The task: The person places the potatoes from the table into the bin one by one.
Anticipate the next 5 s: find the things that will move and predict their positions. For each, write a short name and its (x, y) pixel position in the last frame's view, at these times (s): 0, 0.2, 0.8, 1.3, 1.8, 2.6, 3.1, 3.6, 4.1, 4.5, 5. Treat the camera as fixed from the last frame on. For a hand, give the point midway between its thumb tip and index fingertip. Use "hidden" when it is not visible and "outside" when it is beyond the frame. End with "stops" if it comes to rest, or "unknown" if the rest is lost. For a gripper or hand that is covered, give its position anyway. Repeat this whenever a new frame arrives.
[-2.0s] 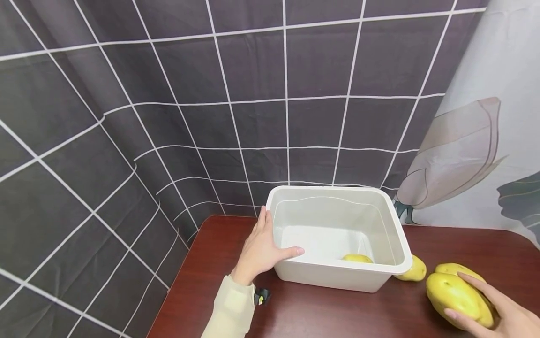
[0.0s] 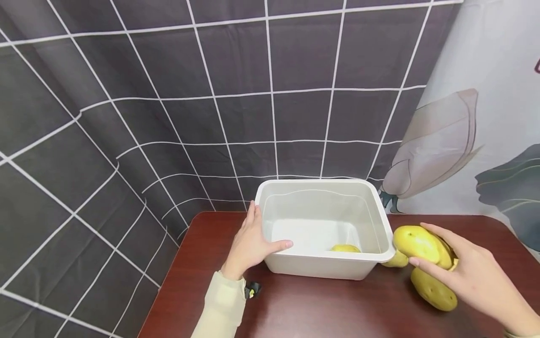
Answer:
yellow potato: (420, 245) (417, 242) (413, 233) (402, 226) (392, 223) (376, 224) (369, 226) (361, 227) (356, 229) stops
right hand: (424, 244) (422, 241) (413, 232) (403, 225) (392, 222) (375, 222) (369, 223) (360, 226) (354, 228) stops

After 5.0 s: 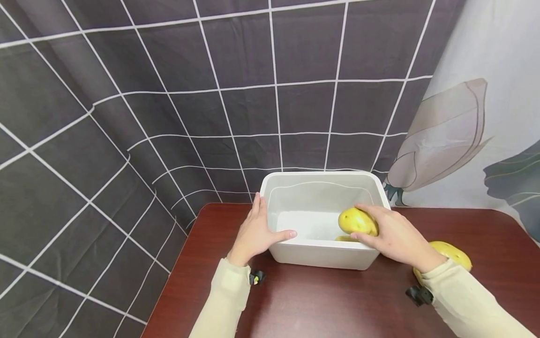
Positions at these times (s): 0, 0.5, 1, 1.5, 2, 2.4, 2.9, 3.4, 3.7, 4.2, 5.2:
yellow potato: (357, 223) (365, 237) stops
right hand: (357, 221) (360, 219) (367, 215) (377, 213) (386, 211) (393, 212) (403, 217) (410, 224) (412, 229) (419, 235) (428, 252)

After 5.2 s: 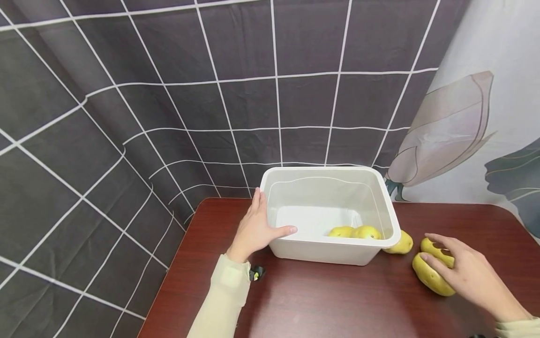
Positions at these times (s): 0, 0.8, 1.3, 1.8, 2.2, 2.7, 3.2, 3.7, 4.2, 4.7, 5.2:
right hand: (429, 248) (437, 261) (443, 263) (444, 265) (442, 267) (438, 272) stops

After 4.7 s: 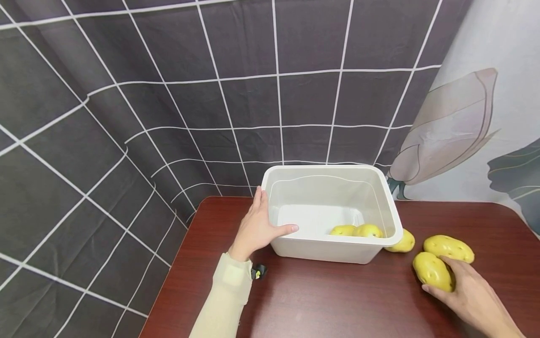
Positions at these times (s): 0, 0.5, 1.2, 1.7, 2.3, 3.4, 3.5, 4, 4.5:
yellow potato with dark spots: (433, 272) (434, 271) (438, 269) (439, 267) (441, 266) (445, 260) (445, 260) (445, 255) (446, 252)
right hand: (438, 272) (440, 271) (444, 266) (445, 265) (447, 264) (448, 257) (447, 257) (450, 255) (450, 253)

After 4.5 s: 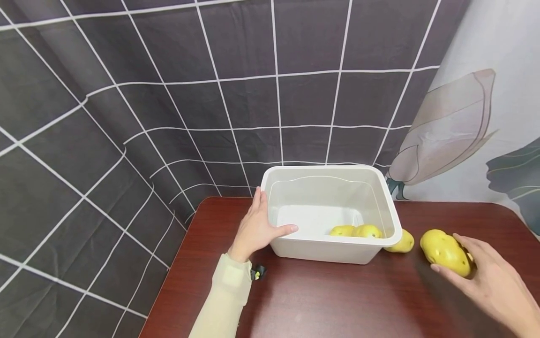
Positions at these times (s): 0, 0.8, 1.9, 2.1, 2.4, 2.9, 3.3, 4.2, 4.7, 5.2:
yellow potato with dark spots: (445, 253) (442, 246) (437, 237) (436, 233) (434, 230) (432, 224) (429, 220) (413, 209) (404, 203) (392, 197)
right hand: (449, 253) (448, 246) (443, 235) (442, 232) (440, 229) (436, 225) (433, 221) (417, 211) (407, 204) (397, 198)

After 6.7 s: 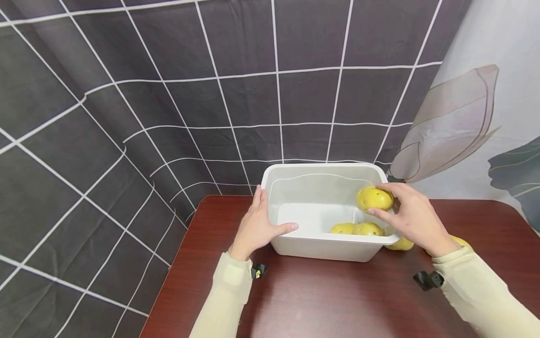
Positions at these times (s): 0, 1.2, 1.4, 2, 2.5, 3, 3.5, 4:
yellow potato with dark spots: (375, 199) (336, 209) stops
right hand: (377, 200) (403, 202) (410, 203) (422, 209) (439, 214) (451, 220) (455, 224) (452, 229)

